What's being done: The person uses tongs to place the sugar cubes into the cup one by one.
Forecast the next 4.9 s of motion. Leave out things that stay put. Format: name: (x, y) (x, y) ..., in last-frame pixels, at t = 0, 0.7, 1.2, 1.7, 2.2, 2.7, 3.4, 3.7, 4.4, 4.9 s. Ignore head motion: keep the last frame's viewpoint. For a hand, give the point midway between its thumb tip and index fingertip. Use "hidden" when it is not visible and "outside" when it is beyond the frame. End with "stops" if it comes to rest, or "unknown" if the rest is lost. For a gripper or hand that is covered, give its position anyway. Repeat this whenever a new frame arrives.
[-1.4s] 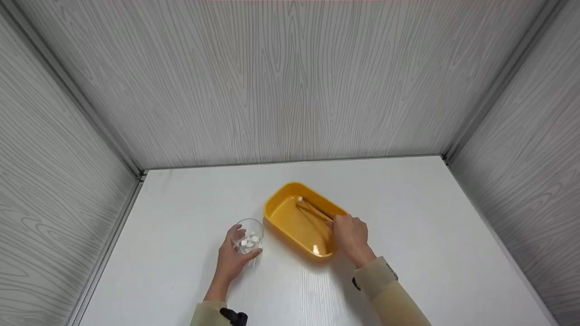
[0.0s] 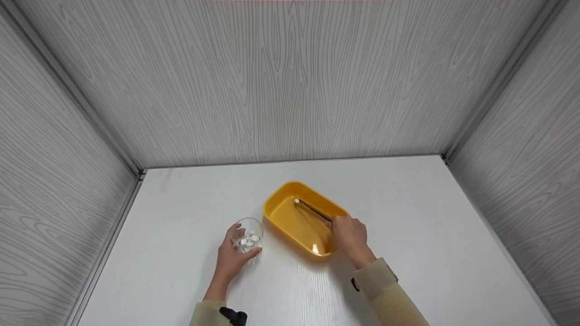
metal tongs: (319, 214) (314, 214) (301, 221) (287, 230) (291, 229) (303, 221) (343, 209) (357, 209) (373, 220) (374, 221)
white sugar cube: (296, 201) (289, 199) (272, 206) (256, 217) hidden hidden hidden hidden hidden hidden
right hand: (326, 219) (323, 225) (317, 234) (305, 242) (307, 240) (318, 234) (353, 225) (366, 222) (381, 230) (383, 235)

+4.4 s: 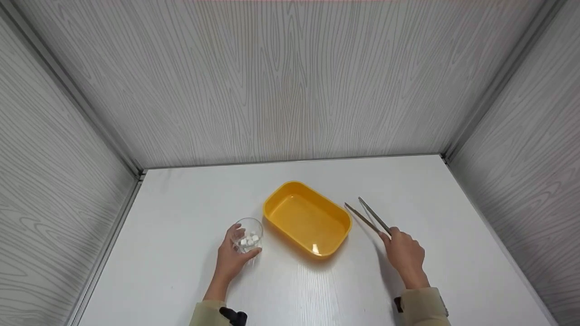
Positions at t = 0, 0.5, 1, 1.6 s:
right hand: (381, 230) (383, 234) (381, 242) unknown

